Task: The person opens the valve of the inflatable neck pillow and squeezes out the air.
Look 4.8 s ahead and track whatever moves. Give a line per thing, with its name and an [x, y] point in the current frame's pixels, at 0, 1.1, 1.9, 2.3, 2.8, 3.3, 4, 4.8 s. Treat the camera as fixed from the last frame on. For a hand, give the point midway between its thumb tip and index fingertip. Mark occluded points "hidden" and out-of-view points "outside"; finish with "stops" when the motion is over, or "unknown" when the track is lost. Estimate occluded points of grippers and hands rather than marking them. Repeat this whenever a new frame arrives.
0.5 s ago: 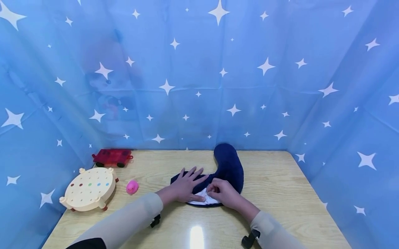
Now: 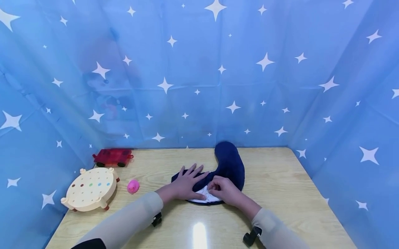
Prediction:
navy inflatable neck pillow: [218, 179] [219, 180] [217, 181] [215, 183] [212, 183] stops
left hand: [212, 185] [216, 192] stops
right hand: [214, 191] [229, 145] [223, 145] [219, 157] [219, 167] [220, 169] [220, 173] [220, 181]

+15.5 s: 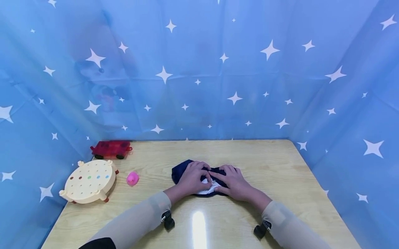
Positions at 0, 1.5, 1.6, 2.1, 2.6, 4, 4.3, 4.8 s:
right hand: [216, 180] [212, 186] [212, 186] [212, 186] [212, 186] [227, 172] [240, 164] [251, 157]

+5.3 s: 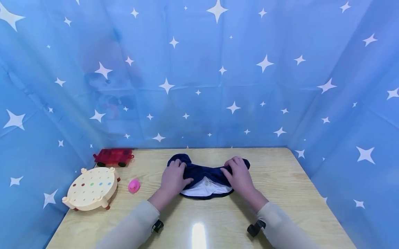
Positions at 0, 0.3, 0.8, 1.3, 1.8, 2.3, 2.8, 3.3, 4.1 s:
navy inflatable neck pillow: [206, 178] [206, 178] [207, 181] [210, 184] [208, 184] [201, 188] [198, 185] [200, 187] [200, 174]
right hand: [230, 168] [226, 173] [228, 174] [229, 178] [232, 189] [225, 205] [219, 203] [208, 212] [228, 166]

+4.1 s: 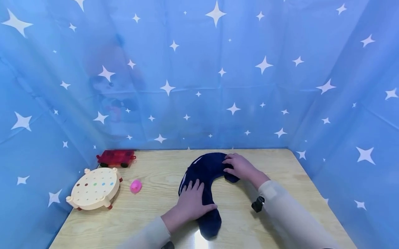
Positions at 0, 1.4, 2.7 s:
left hand: [214, 194] [202, 187] unknown
right hand: [228, 167] [245, 176] unknown

